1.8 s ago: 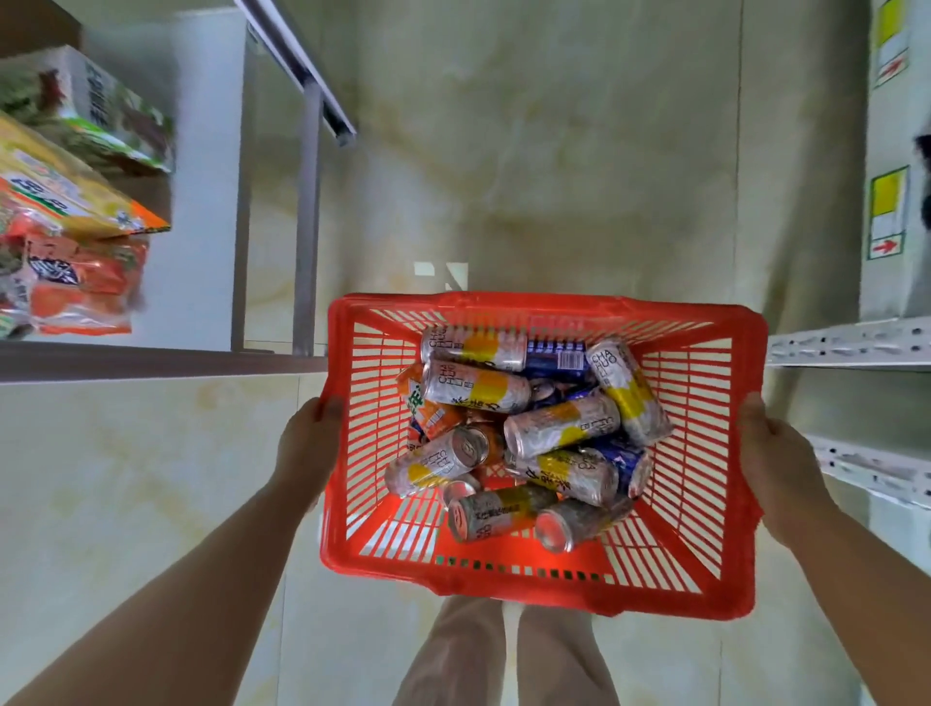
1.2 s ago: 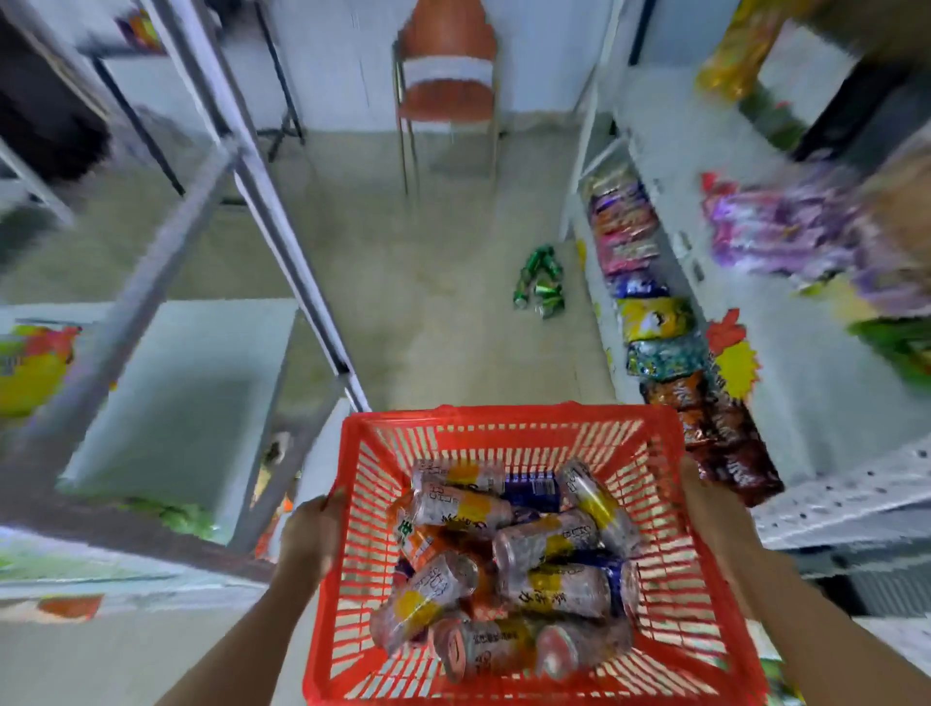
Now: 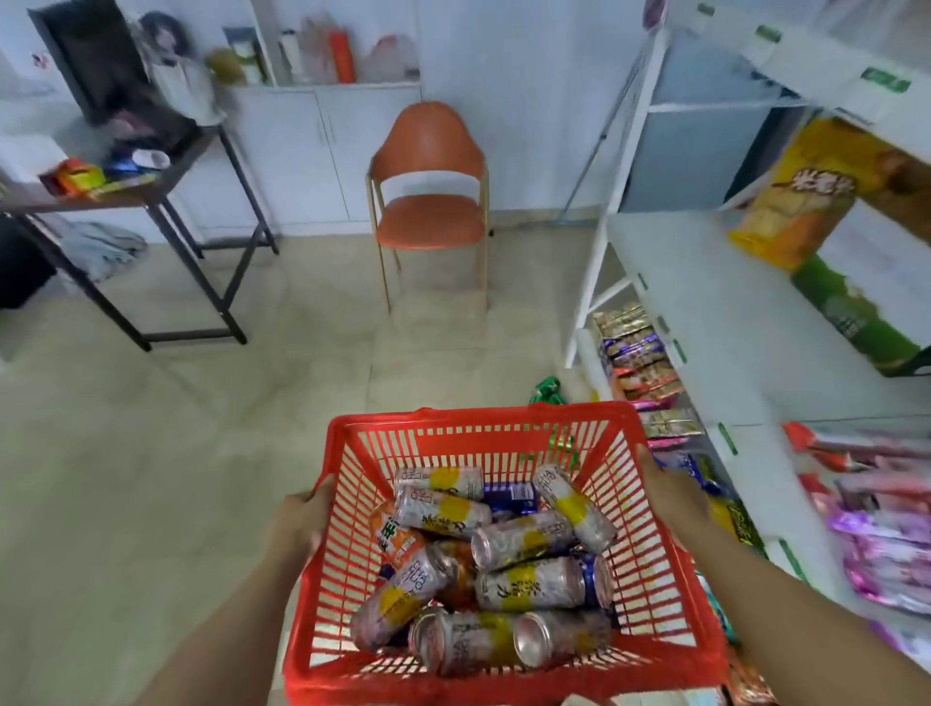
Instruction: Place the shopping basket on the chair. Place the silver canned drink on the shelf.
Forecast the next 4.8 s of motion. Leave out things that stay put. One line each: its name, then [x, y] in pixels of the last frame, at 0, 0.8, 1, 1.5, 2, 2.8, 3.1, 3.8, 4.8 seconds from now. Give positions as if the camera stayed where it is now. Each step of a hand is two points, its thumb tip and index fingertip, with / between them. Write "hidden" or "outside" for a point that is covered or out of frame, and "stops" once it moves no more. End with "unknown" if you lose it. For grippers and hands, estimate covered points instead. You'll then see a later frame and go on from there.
red plastic shopping basket: [498, 556] [447, 280] [434, 244] [419, 175] [433, 150] [426, 149] [426, 154] [426, 144] [426, 144]
silver can with yellow band: [522, 540] [462, 282] [451, 248] [433, 182] [443, 153] [435, 149] [434, 154] [435, 150] [438, 120]
silver can with yellow band: [531, 585] [471, 324] [459, 289] [438, 218] [448, 186] [440, 181] stops
silver can with yellow band: [573, 507] [509, 313] [494, 286] [472, 226] [474, 194] [465, 192] stops
left hand: [337, 474]/[346, 513] [353, 251]/[356, 275] [353, 221]/[354, 243] [356, 152]/[357, 171] [374, 135]/[373, 152] [376, 138]/[375, 151] [376, 144]/[374, 160] [426, 149]/[424, 153] [428, 117]/[431, 132]
right hand: [638, 441]/[636, 486] [532, 229]/[533, 269] [515, 203]/[517, 238] [490, 155]/[486, 182] [489, 132]/[489, 155] [478, 135]/[478, 151] [477, 140]/[477, 155] [450, 138]/[451, 146] [440, 110]/[440, 122]

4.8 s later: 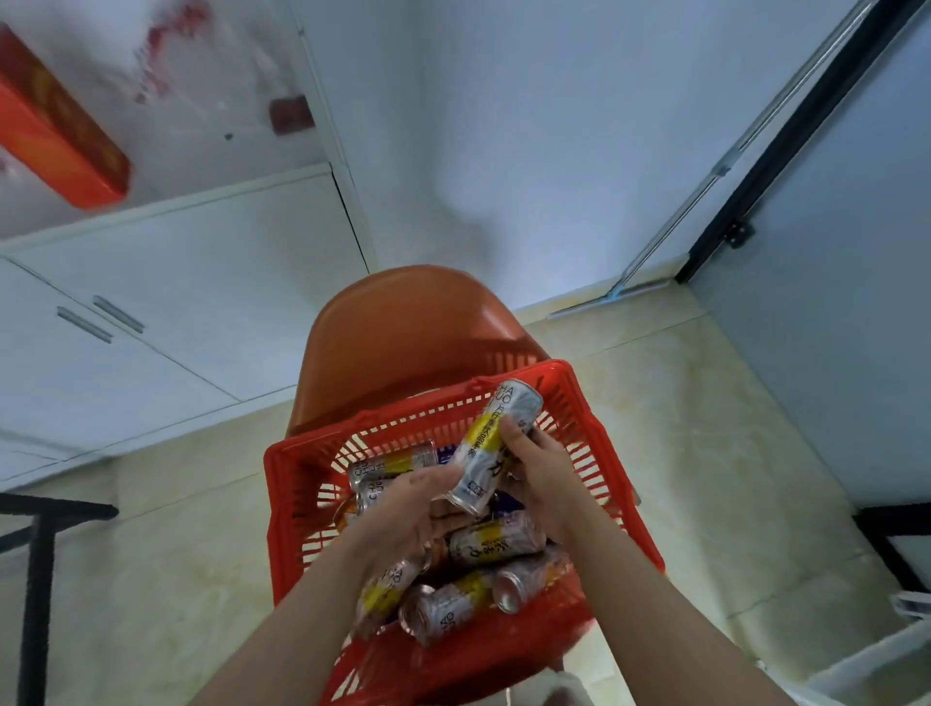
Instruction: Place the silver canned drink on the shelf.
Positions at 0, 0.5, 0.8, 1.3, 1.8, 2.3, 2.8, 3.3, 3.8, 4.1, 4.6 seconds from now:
silver can with yellow band: [493, 445] [802, 431] outside hidden hidden hidden hidden hidden hidden hidden hidden
left hand: [465, 470]/[476, 484] [863, 522]/[759, 452] unknown
right hand: [497, 423]/[490, 426] [834, 399]/[830, 372] unknown

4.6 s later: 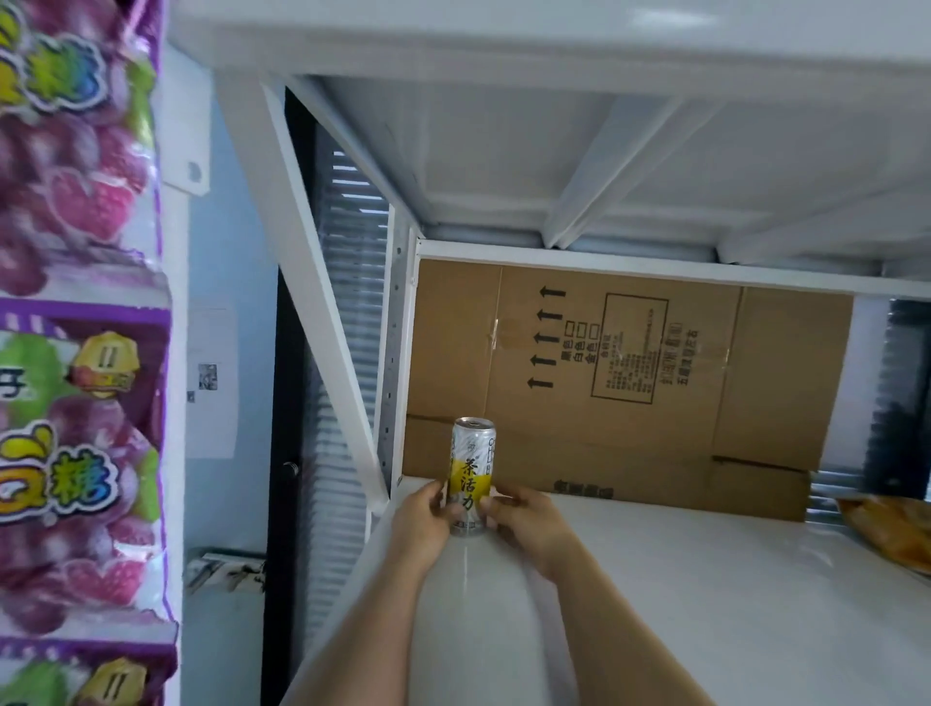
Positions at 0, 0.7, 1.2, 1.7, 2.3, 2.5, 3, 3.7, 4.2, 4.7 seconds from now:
left hand: [460, 505]/[455, 487] [483, 532]/[491, 514] unknown
right hand: [478, 507]/[479, 500] [570, 500]/[535, 523] unknown

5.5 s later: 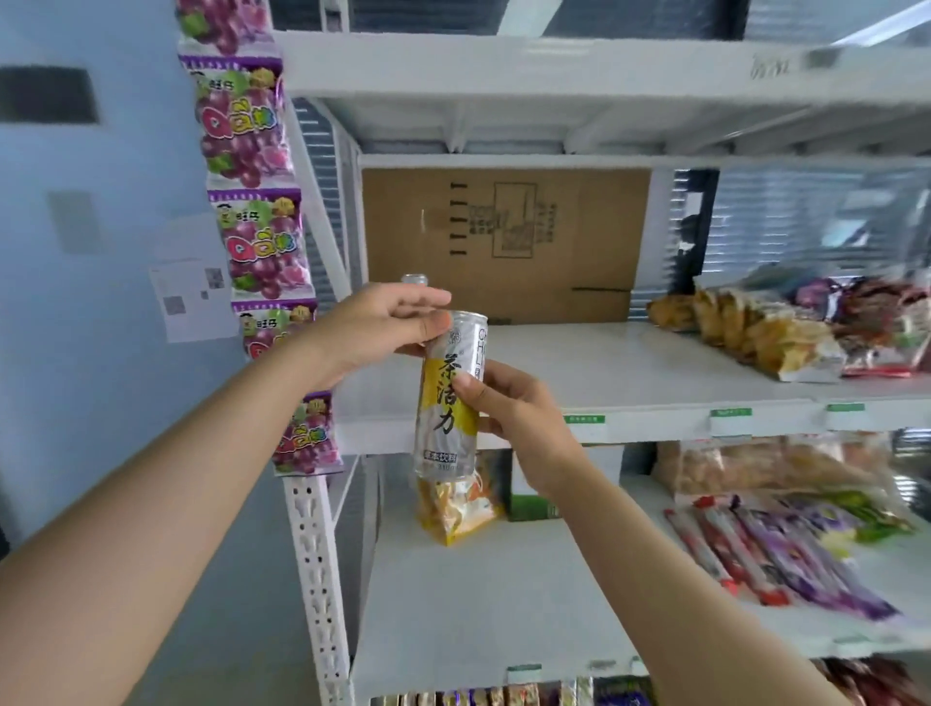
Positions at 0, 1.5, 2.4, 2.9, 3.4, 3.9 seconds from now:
silver can with yellow band: [449, 396] [477, 319] [466, 309] stops
left hand: [451, 323]/[452, 297] [478, 294]/[476, 286] [467, 286]/[464, 278] [466, 287]/[462, 274] [464, 256]/[457, 250] [521, 300]/[519, 303]
right hand: [455, 376]/[444, 370] [476, 342]/[475, 325] [457, 328]/[464, 320] [459, 329]/[463, 321] [516, 290]/[514, 297] [575, 311]/[565, 324]

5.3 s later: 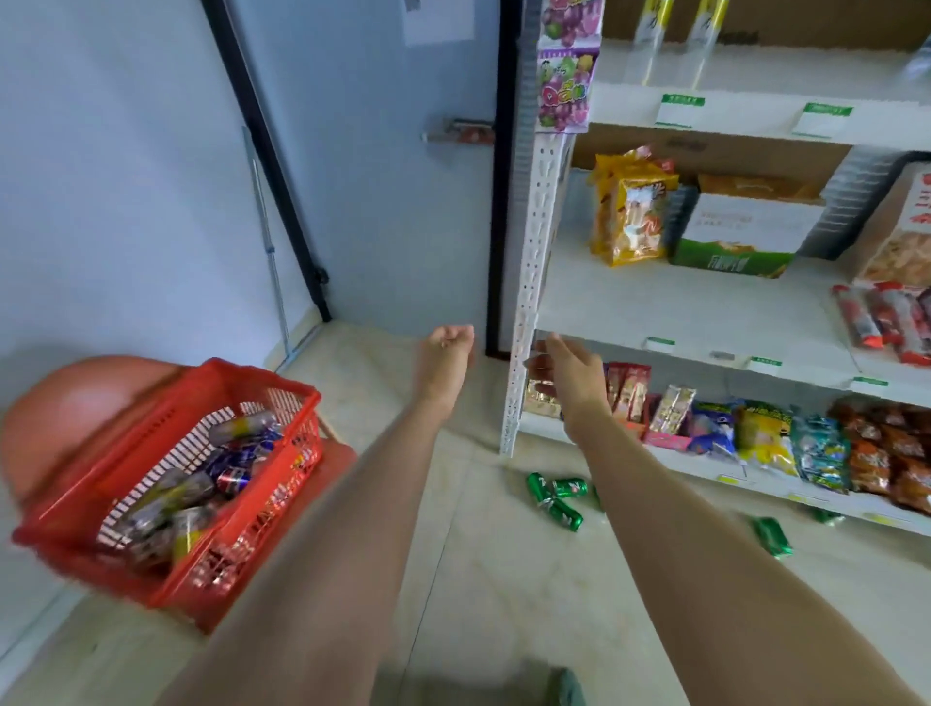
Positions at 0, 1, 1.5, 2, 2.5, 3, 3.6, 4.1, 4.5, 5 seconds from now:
silver can with yellow band: [242, 428] [242, 428] [237, 426] [225, 420] [213, 333] [389, 223] [645, 111] outside outside [774, 18]
left hand: [475, 328]/[474, 341] [167, 437]/[179, 447] [220, 400]/[230, 439] [226, 406]/[230, 416] [205, 333]/[214, 322] [385, 206]/[389, 213] [664, 78]/[658, 69] outside outside outside
right hand: [550, 339]/[533, 353] [219, 396]/[216, 413] [244, 386]/[241, 400] [242, 383]/[245, 400] [224, 326]/[231, 346] [409, 235]/[398, 238] [674, 132]/[642, 139] [713, 14]/[716, 17] [730, 31]/[736, 18] [749, 54]/[753, 32]

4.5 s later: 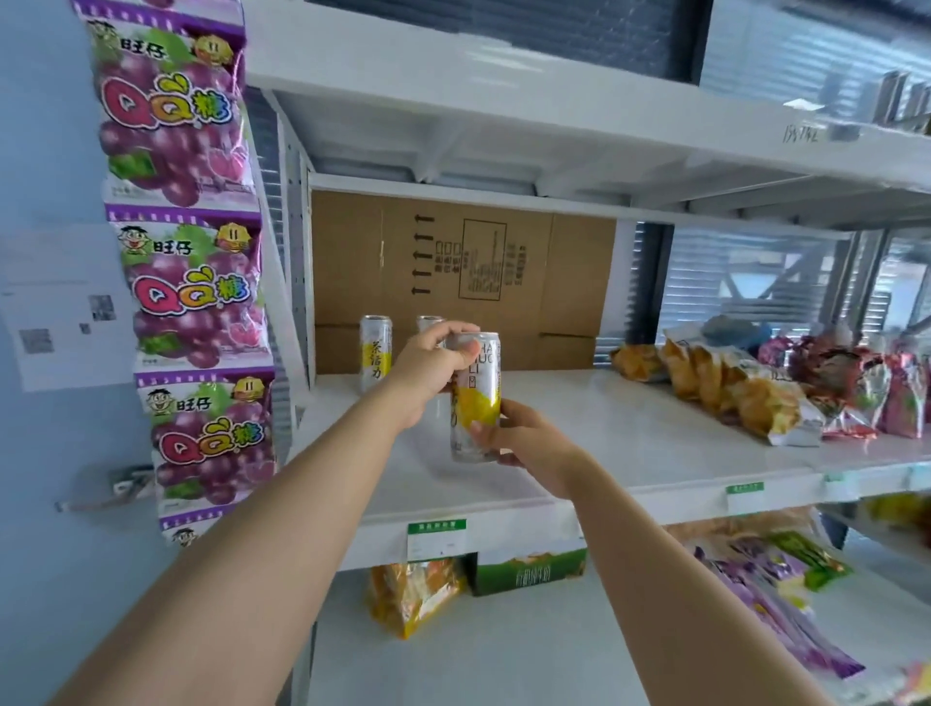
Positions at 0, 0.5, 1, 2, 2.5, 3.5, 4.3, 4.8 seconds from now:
silver can with yellow band: [476, 396] [498, 393] [506, 373] [485, 359] stops
left hand: [481, 346]/[483, 330] [517, 354]/[508, 343] [514, 341]/[509, 332] [494, 329]/[488, 322] [491, 328]/[488, 319] [459, 357]/[464, 362] outside unknown
right hand: [467, 433]/[467, 409] [490, 425]/[484, 399] [502, 401]/[506, 378] [483, 378]/[483, 370] [482, 375]/[486, 372] [515, 347]/[508, 359] outside unknown

